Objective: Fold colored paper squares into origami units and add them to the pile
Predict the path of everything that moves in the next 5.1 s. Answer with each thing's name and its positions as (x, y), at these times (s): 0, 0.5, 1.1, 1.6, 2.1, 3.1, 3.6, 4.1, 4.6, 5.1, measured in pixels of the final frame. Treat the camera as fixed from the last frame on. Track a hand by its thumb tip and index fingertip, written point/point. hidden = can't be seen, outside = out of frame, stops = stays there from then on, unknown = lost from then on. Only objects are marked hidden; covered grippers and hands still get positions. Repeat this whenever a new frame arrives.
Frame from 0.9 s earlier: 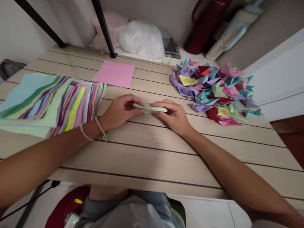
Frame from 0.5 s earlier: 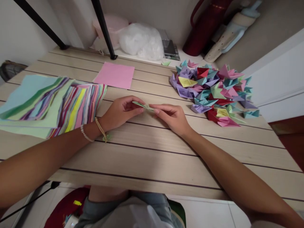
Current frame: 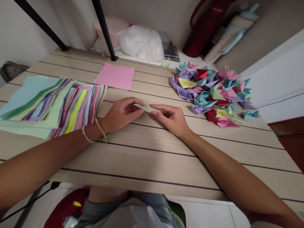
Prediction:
light green origami paper: (147, 108) (145, 109) (148, 113) (152, 114) (148, 111) (148, 113) (148, 110) (147, 113) (151, 114) (148, 115)
left hand: (145, 112)/(145, 108) (145, 113)/(146, 108) (146, 118)/(149, 113) (148, 121)/(149, 107) (145, 112)/(150, 107) (146, 112)/(145, 106) (146, 115)/(147, 107) (145, 114)/(147, 113) (146, 113)/(146, 109) (147, 116)/(146, 112)
right hand: (153, 114)/(150, 107) (154, 113)/(149, 109) (153, 116)/(149, 109) (156, 113)/(154, 110) (157, 111)/(154, 110) (156, 112)/(155, 108) (152, 116)/(148, 108) (152, 116)/(149, 113) (157, 114)/(153, 112) (151, 119)/(151, 111)

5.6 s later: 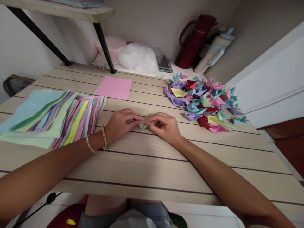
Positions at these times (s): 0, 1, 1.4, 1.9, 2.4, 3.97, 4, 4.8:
light green origami paper: (143, 125) (144, 122) (143, 117) (146, 114) (196, 96) (187, 96) stops
light blue origami paper: (32, 106) (32, 106) (32, 106) (32, 106) (32, 106) (55, 84) (60, 79) (152, 115)
left hand: (142, 122)/(144, 121) (143, 122)/(139, 120) (142, 120)/(140, 116) (137, 117)/(136, 113) (107, 103)/(97, 92) (62, 84)/(66, 85) (63, 80)/(70, 82) (133, 120)/(137, 114)
right hand: (149, 125)/(147, 124) (146, 127)/(145, 122) (146, 124)/(145, 117) (149, 117)/(147, 112) (192, 99)/(193, 94) (162, 113)/(161, 102) (161, 114)/(161, 101) (158, 120)/(154, 111)

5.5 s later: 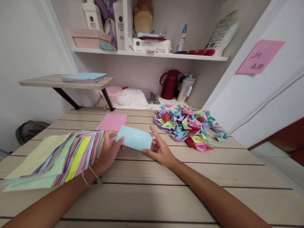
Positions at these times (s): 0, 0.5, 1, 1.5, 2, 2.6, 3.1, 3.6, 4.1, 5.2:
light blue origami paper: (135, 138) (136, 138) (133, 137) (137, 149) (137, 146) (139, 141) (141, 146) (141, 147) (141, 147) (135, 156)
left hand: (125, 138)/(117, 136) (134, 152)/(131, 143) (131, 147)/(127, 134) (133, 152)/(136, 146) (134, 152)/(134, 136) (134, 149)/(131, 138) (135, 152)/(136, 153) (134, 150)/(135, 153) (135, 151)/(135, 154) (134, 147)/(132, 145)
right hand: (144, 153)/(148, 128) (141, 158)/(139, 140) (145, 147)/(145, 137) (145, 150)/(142, 141) (141, 163)/(136, 147) (144, 147)/(142, 140) (144, 149)/(147, 152) (147, 146)/(144, 149) (146, 146)/(144, 149) (142, 156)/(140, 153)

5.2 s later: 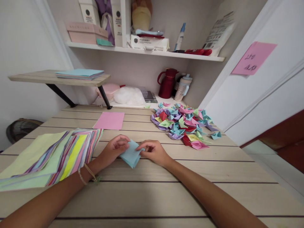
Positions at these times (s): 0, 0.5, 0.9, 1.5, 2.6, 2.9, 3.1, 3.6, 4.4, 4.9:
light blue origami paper: (132, 154) (136, 145) (135, 146) (131, 144) (135, 147) (134, 147) (135, 147) (135, 146) (133, 148) (134, 145)
left hand: (131, 146)/(129, 143) (129, 143)/(130, 145) (132, 152)/(133, 142) (130, 147)/(129, 144) (136, 154)/(139, 140) (137, 153)/(134, 145) (134, 150)/(130, 139) (132, 146)/(128, 143) (131, 145)/(130, 144) (132, 147)/(132, 146)
right hand: (139, 154)/(137, 151) (142, 144)/(142, 143) (140, 147)/(139, 143) (137, 150)/(135, 145) (140, 151)/(139, 143) (140, 150)/(138, 147) (141, 146)/(139, 144) (138, 151)/(138, 146) (137, 149)/(136, 144) (136, 149)/(133, 142)

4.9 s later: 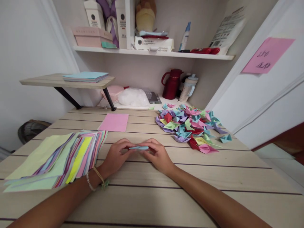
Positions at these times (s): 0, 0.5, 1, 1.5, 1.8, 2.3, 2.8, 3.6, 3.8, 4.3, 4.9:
left hand: (137, 150)/(137, 149) (138, 153)/(137, 148) (136, 151)/(134, 156) (142, 157)/(141, 152) (137, 150)/(137, 147) (138, 151)/(138, 146) (137, 149)/(138, 150) (136, 147)/(137, 149) (136, 145)/(135, 148) (137, 151)/(137, 143) (138, 153)/(135, 153)
right hand: (141, 152)/(138, 145) (141, 152)/(138, 147) (141, 152)/(138, 150) (143, 156)/(140, 150) (143, 149)/(138, 143) (141, 151)/(140, 148) (141, 150)/(142, 151) (142, 156)/(142, 155) (140, 153)/(139, 148) (144, 149)/(143, 149) (137, 160)/(139, 146)

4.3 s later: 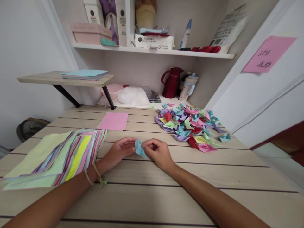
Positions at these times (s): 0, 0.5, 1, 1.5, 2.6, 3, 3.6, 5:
light blue origami paper: (139, 149) (136, 150) (175, 114) (182, 120) hidden hidden hidden hidden
pale yellow origami paper: (38, 153) (38, 153) (38, 153) (54, 141) (141, 138) (141, 140) (139, 137) (148, 133)
left hand: (136, 150)/(137, 142) (138, 151)/(134, 151) (120, 135)/(118, 125) (61, 150)/(54, 144) (130, 131)/(130, 130) (129, 138)/(129, 138) (120, 130)/(126, 126) (138, 149)/(138, 146)
right hand: (143, 147)/(142, 148) (137, 159)/(138, 144) (179, 122)/(179, 117) (183, 124)/(182, 115) (151, 143)/(147, 140) (154, 138)/(151, 138) (154, 142)/(149, 137) (150, 147)/(148, 145)

